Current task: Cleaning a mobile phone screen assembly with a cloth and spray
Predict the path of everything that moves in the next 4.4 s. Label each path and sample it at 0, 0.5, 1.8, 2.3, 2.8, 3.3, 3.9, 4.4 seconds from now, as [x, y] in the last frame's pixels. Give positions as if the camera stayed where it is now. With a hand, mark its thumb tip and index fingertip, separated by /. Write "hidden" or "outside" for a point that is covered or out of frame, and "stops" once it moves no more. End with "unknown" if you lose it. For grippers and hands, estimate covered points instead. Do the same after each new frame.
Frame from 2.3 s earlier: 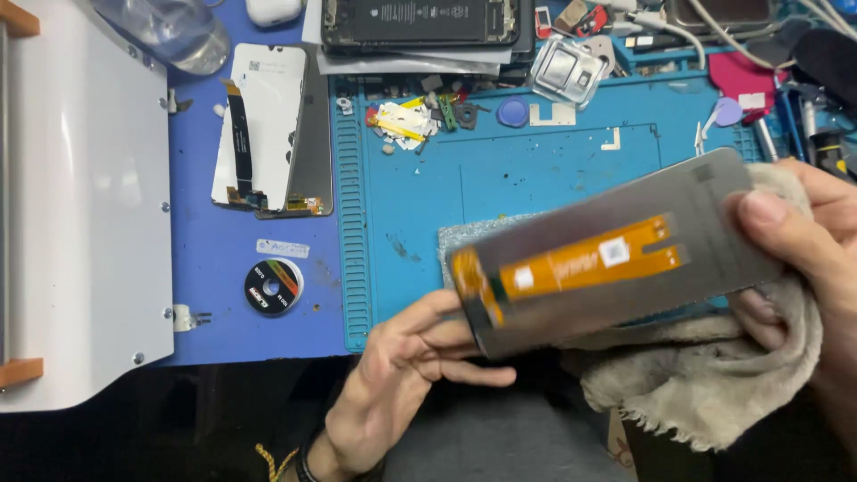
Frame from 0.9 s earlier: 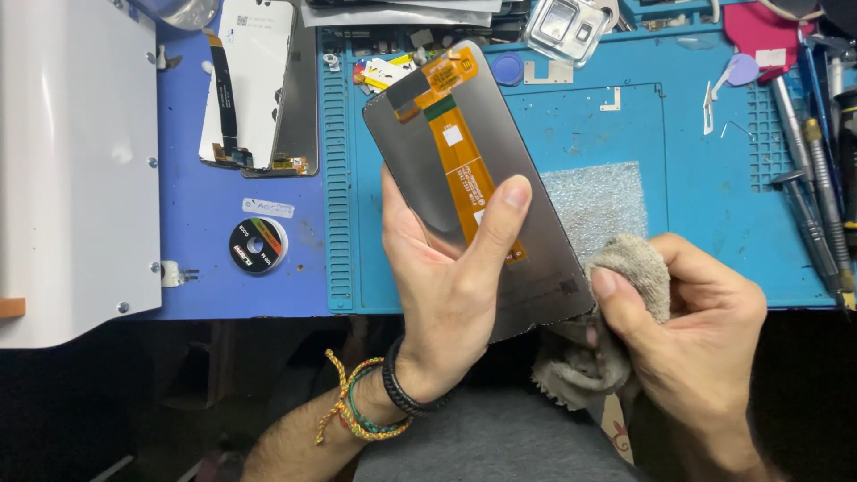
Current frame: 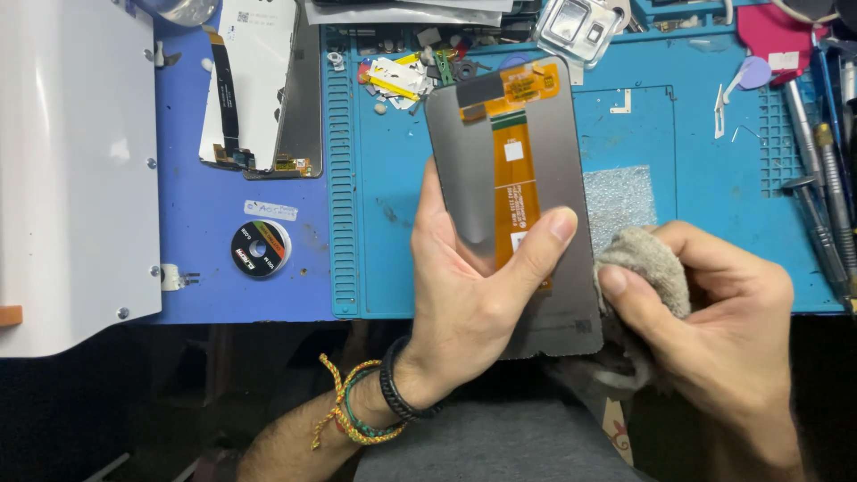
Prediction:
phone screen assembly with orange flex cable: [517, 212] [517, 219] [469, 202] [491, 209] [485, 199] [490, 197] [496, 201] [487, 203]
dirty grey cloth: [636, 297] [632, 305] [631, 328] [611, 333] [615, 319] [606, 319] stops
left hand: [558, 210]/[511, 154] [566, 229]/[509, 164] [512, 200]/[438, 104] [541, 215]/[490, 147] [540, 207]/[489, 140] [547, 211]/[491, 139] [554, 216]/[497, 149] [556, 230]/[494, 165]
right hand: [602, 281]/[620, 298] [603, 276]/[619, 295] [626, 313]/[610, 311] [596, 314]/[606, 311] [603, 301]/[613, 296] [611, 311]/[603, 310] [594, 310]/[608, 315] [592, 305]/[611, 318]

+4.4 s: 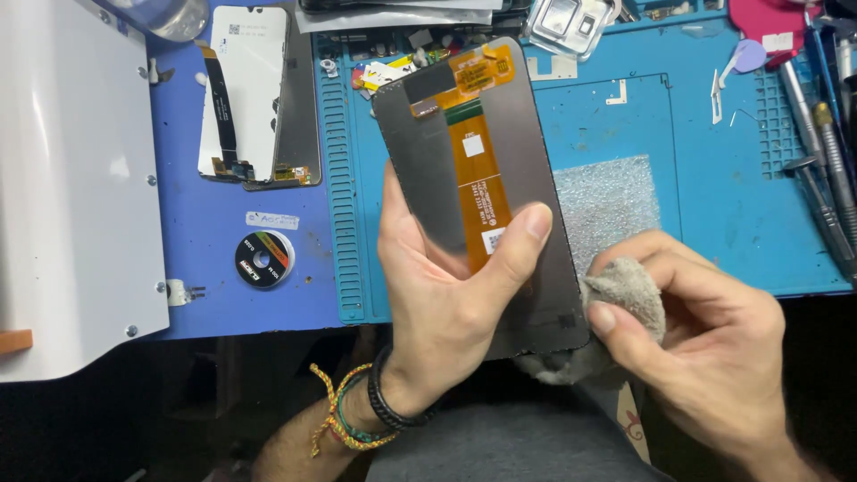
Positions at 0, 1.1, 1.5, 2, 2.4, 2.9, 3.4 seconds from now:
phone screen assembly with orange flex cable: [482, 201] [562, 308] [465, 206] [463, 212] [468, 209] [471, 199] [551, 303]
dirty grey cloth: [612, 315] [676, 231] [611, 318] [643, 297] [620, 325] [612, 333] [663, 227]
left hand: [553, 224]/[488, 162] [615, 325]/[577, 237] [524, 202]/[444, 122] [518, 213]/[454, 148] [530, 216]/[467, 147] [531, 212]/[467, 143] [602, 326]/[566, 253]
right hand: [595, 296]/[615, 308] [657, 187]/[661, 183] [581, 302]/[602, 317] [624, 266]/[632, 276] [607, 290]/[616, 298] [586, 300]/[594, 303] [643, 188]/[647, 190]

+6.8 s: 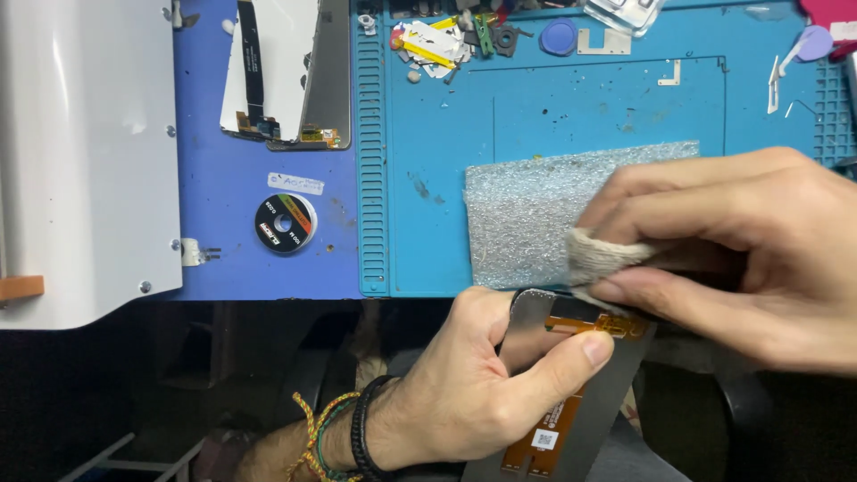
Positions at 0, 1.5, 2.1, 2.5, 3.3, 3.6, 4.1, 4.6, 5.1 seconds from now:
dirty grey cloth: hidden hidden hidden [607, 269] [596, 265] [601, 274] [630, 272] [633, 272] [637, 273]
left hand: [603, 344]/[523, 374] [614, 342]/[535, 368] [608, 351]/[573, 374] [608, 350]/[611, 345] [595, 350]/[525, 377] [594, 348]/[510, 378] [604, 346]/[563, 382] [598, 346]/[526, 376] [588, 347]/[520, 377]

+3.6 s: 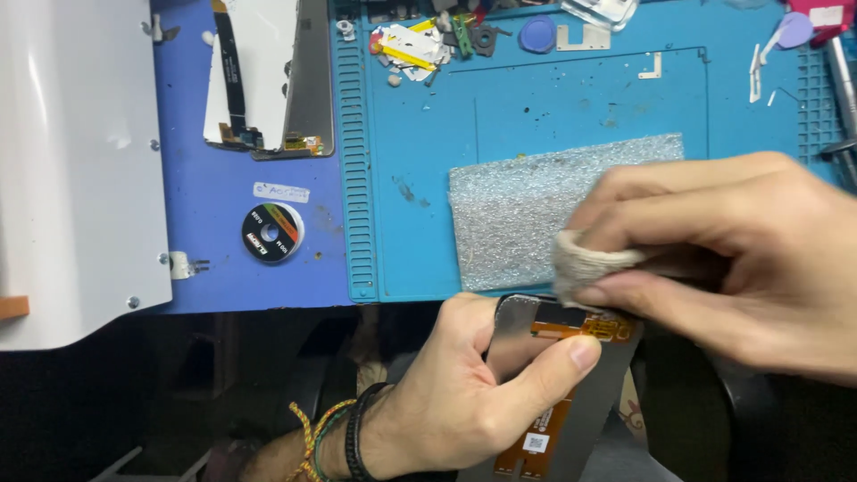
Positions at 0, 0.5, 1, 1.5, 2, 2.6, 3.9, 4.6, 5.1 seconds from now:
phone screen assembly with orange flex cable: [553, 394] [566, 390] [562, 391] [548, 387] [544, 381] [505, 278] [658, 306] [575, 271] [432, 227]
dirty grey cloth: [592, 265] [620, 263] [623, 262] [629, 263] [647, 261] [672, 363] [812, 292] hidden hidden
left hand: [585, 341]/[501, 373] [596, 339]/[556, 377] [590, 339]/[518, 371] [580, 340]/[512, 373] [572, 328]/[518, 367] [436, 204]/[473, 155] [640, 382]/[642, 387] [606, 281]/[594, 195] [391, 217]/[490, 70]
right hand: [592, 279]/[600, 298] [601, 281]/[609, 291] [588, 290]/[587, 298] [630, 297]/[613, 296] [627, 280]/[630, 288] [692, 374]/[648, 335] [802, 190]/[775, 213] unknown

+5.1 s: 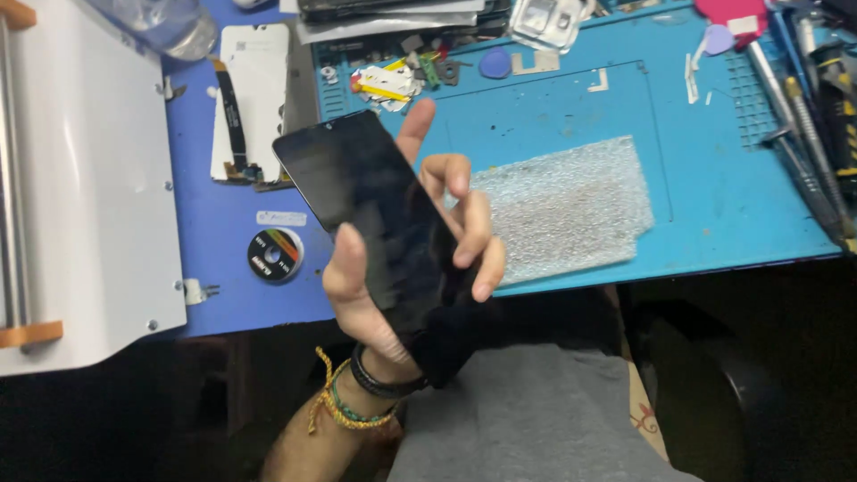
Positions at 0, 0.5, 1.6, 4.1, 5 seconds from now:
phone screen assembly with orange flex cable: [388, 241] [442, 235] [529, 225] [538, 226] [538, 226]
left hand: [346, 233]/[429, 108] [458, 245]/[482, 153] [530, 292]/[486, 186] [516, 271]/[526, 237] [618, 254]/[610, 255]

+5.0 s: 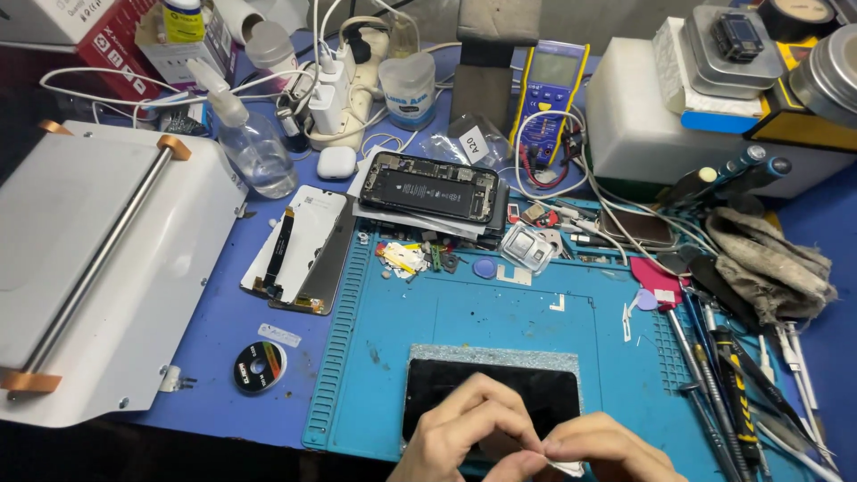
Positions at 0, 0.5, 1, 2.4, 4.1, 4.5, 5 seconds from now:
small white wipe: [565, 466] [534, 467] [490, 460] [160, 430] outside outside [623, 401]
clear spray bottle: [252, 145] [252, 145] [252, 145] [334, 135] [233, 207] hidden hidden
left hand: [544, 449]/[538, 448] [523, 454]/[512, 462] [466, 459]/[458, 453] [111, 437]/[166, 392] outside/[301, 480] outside [500, 453]/[476, 370]
right hand: [546, 468]/[540, 452] [533, 456]/outside [475, 460]/[489, 436] [353, 72]/[360, 91] [356, 228]/[366, 218] outside [652, 421]/[667, 413]

